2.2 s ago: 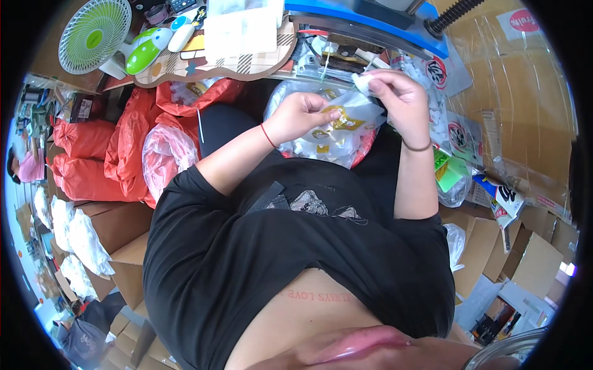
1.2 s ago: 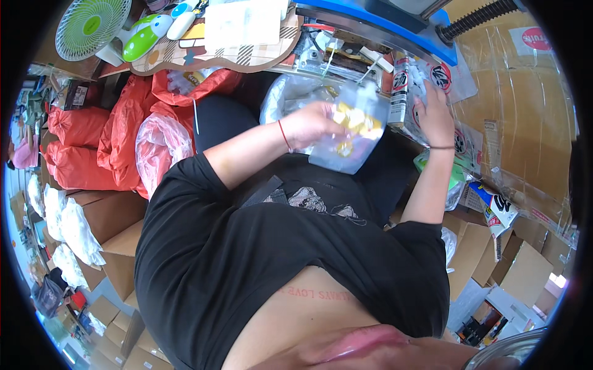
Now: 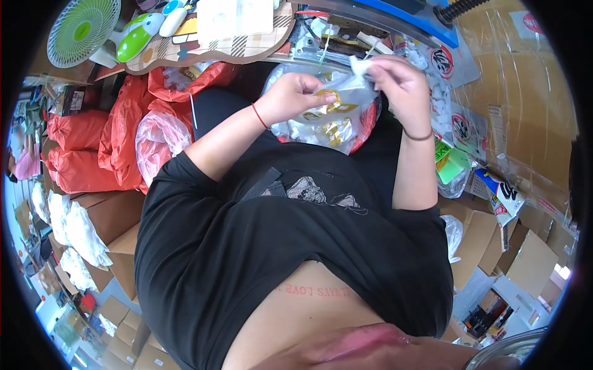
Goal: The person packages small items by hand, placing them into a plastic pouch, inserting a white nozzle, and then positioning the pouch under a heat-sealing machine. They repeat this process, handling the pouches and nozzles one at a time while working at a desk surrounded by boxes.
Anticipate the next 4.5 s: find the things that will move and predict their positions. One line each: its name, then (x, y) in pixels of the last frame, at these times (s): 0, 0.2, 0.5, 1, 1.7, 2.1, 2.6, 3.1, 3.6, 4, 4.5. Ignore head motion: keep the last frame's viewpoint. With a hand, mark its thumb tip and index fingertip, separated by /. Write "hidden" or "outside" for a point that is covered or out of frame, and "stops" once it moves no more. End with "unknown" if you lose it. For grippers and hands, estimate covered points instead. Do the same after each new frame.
clear pouch with gold label: (341, 96) (348, 121) (351, 124) (359, 125) (333, 77) (333, 77) hidden hidden hidden hidden hidden
clear pouch with gold label: hidden hidden hidden hidden (226, 12) (303, 52) (351, 119) (341, 82) (340, 76) hidden hidden
clear pouch with gold label: hidden hidden hidden hidden hidden hidden hidden (225, 13) (280, 46) (348, 98) (339, 73)
white plastic nozzle: (360, 67) (377, 90) (381, 96) (380, 90) hidden hidden hidden hidden hidden hidden hidden
white plastic nozzle: hidden hidden hidden hidden (423, 81) (379, 82) (377, 85) hidden hidden hidden hidden
white plastic nozzle: hidden hidden hidden hidden hidden hidden hidden hidden (412, 81) (370, 62) hidden
left hand: (331, 99)/(326, 101) (350, 110)/(351, 116) (354, 118)/(358, 125) (355, 122)/(361, 125) (288, 32)/(275, 23) (274, 62)/(270, 55) (348, 113)/(350, 115) (326, 60)/(326, 53) (267, 62)/(265, 47) (339, 101)/(339, 103) (336, 71)/(342, 66)
right hand: (374, 72)/(371, 67) (383, 85)/(381, 85) (385, 94)/(384, 99) (391, 87)/(388, 88) (427, 80)/(428, 77) (387, 77)/(386, 71) (384, 80)/(377, 72) (418, 84)/(419, 71) (416, 85)/(416, 74) (378, 67)/(375, 59) (410, 84)/(411, 69)

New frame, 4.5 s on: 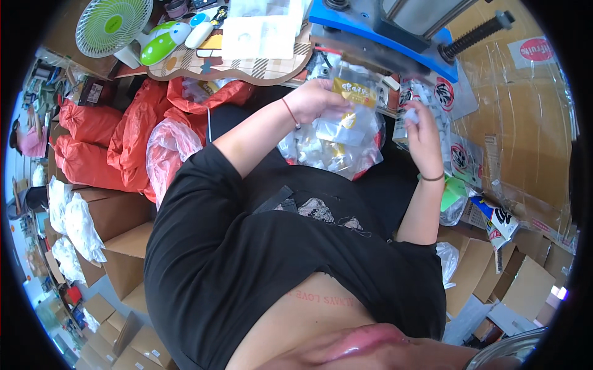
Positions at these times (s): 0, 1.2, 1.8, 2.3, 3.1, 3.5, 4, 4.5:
clear pouch with gold label: (259, 39) (352, 143) (349, 116) (350, 110) hidden hidden hidden hidden
clear pouch with gold label: hidden hidden (260, 46) (282, 66) (357, 150) (347, 112) (345, 110) hidden
clear pouch with gold label: hidden hidden hidden hidden hidden (259, 51) (285, 80) (344, 136)
white plastic nozzle: (410, 116) (379, 114) hidden hidden hidden hidden hidden hidden
white plastic nozzle: hidden hidden hidden (425, 127) (384, 115) hidden hidden hidden
white plastic nozzle: hidden hidden hidden hidden hidden (411, 123) (411, 116) (365, 100)
left hand: (349, 102)/(353, 98) (350, 134)/(352, 133) (339, 98)/(339, 91) (284, 83)/(283, 69) (359, 150)/(363, 148) (346, 105)/(350, 102) (288, 82)/(287, 68) (343, 136)/(342, 135)
right hand: (411, 117)/(412, 103) (384, 111)/(378, 104) (410, 128)/(411, 118) (415, 126)/(423, 123) (390, 117)/(391, 106) (406, 125)/(410, 113) (408, 118)/(408, 111) (375, 101)/(370, 100)

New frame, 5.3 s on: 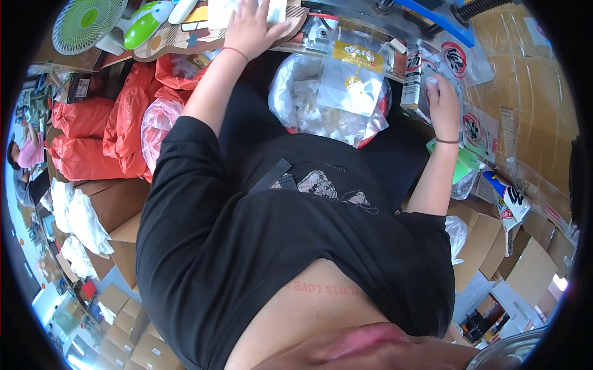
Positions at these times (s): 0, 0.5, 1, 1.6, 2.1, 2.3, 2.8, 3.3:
clear pouch with gold label: (246, 13) (351, 75) (356, 115) (349, 80) (368, 67) (358, 91) (341, 89) hidden
white plastic nozzle: (432, 82) (384, 67) (379, 77) (382, 71) (383, 68) (384, 67) hidden hidden
left hand: (292, 15)/outside (328, 81)/(323, 79) (359, 106)/(364, 104) (348, 70)/(353, 69) (366, 70)/(370, 71) (357, 100)/(353, 90) (331, 99)/(324, 75) (316, 104)/(315, 81)
right hand: (433, 88)/(436, 79) (384, 69)/(380, 68) (415, 76)/(413, 63) (428, 91)/(430, 79) (439, 133)/(440, 132) (427, 152)/(429, 151) (434, 142)/(432, 142) (358, 137)/(360, 118)

